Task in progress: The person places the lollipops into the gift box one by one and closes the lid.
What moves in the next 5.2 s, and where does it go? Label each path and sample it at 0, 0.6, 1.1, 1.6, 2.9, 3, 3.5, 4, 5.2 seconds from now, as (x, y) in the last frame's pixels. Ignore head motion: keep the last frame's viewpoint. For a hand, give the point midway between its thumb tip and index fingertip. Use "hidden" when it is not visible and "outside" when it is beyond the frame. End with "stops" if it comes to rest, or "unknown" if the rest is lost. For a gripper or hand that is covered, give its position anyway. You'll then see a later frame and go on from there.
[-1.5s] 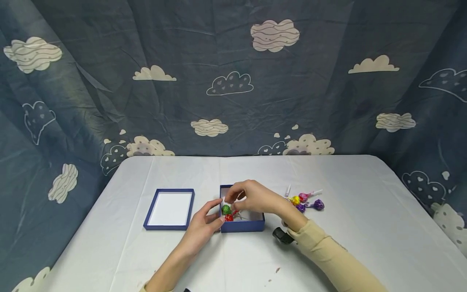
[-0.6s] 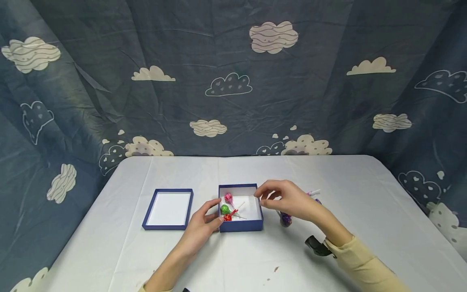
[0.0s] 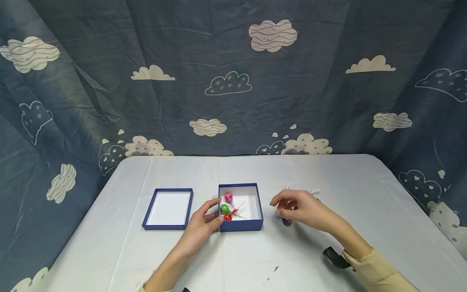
purple lollipop: (287, 221) (286, 219) (288, 220) (289, 219) (289, 203) (288, 203) (292, 202) (288, 201) (265, 191)
right hand: (280, 209) (292, 219) (295, 220) (293, 221) (295, 203) (296, 202) (298, 202) (292, 202) (269, 191)

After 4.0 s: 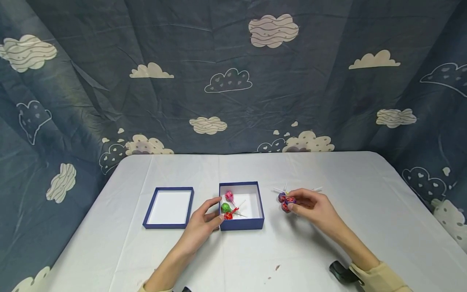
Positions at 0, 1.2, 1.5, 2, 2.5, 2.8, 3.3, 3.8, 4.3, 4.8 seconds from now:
purple lollipop: (289, 200) (266, 190) (260, 187) (246, 188) (234, 193) (234, 195) (232, 200) (233, 204) (246, 212) (246, 212)
right hand: (293, 201) (270, 190) (264, 187) (250, 187) (239, 192) (237, 196) (237, 199) (238, 205) (237, 203) (239, 197)

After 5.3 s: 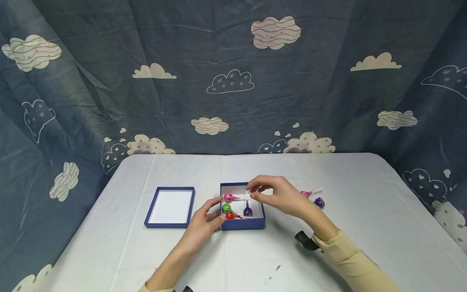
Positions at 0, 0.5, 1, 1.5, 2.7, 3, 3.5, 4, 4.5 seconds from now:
purple lollipop: (302, 206) (302, 206) (302, 206) (302, 206) (308, 206) (307, 207) (306, 205) (305, 200) (300, 196)
right hand: (255, 192) (274, 190) (288, 194) (300, 198) (312, 206) (312, 206) (312, 204) (310, 200) (303, 197)

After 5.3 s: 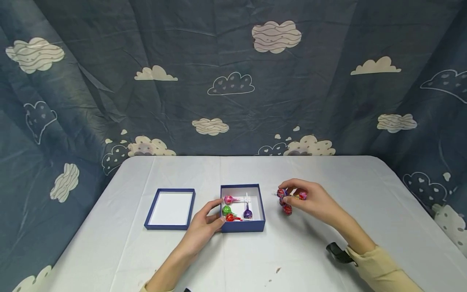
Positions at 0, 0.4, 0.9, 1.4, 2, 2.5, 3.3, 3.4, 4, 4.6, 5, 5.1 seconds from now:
purple lollipop: (282, 193) (271, 190) (257, 187) (245, 189) (234, 199) (234, 204) (237, 207) stops
right hand: (287, 194) (276, 192) (263, 187) (250, 190) (241, 200) (240, 204) (239, 206) (239, 204) (255, 199) (281, 205) (291, 206) (292, 206)

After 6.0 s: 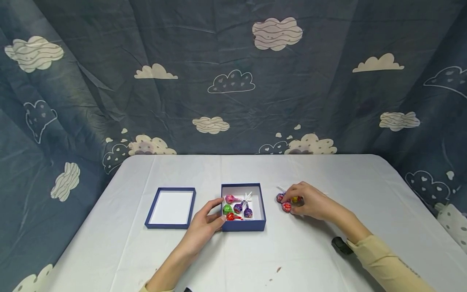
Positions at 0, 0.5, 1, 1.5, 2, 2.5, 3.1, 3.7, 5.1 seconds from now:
pinkish-red lollipop: (287, 207) (285, 203) (281, 197) (277, 195) (272, 195) (267, 193) (258, 187) (241, 188) (233, 201)
right hand: (293, 206) (290, 203) (287, 199) (281, 198) (276, 196) (272, 194) (261, 188) (245, 189) (237, 200)

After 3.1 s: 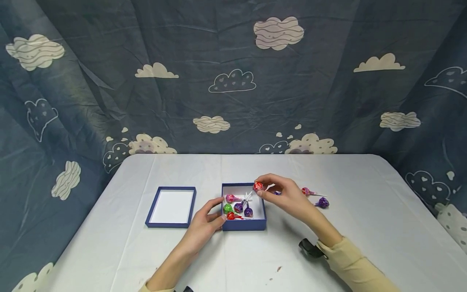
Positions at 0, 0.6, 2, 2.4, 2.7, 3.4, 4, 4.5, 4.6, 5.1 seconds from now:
pinkish-red lollipop: (258, 187) (242, 188) (233, 201) stops
right hand: (262, 187) (245, 189) (238, 200) (241, 196) (248, 193) (276, 188) (280, 190) (281, 193) stops

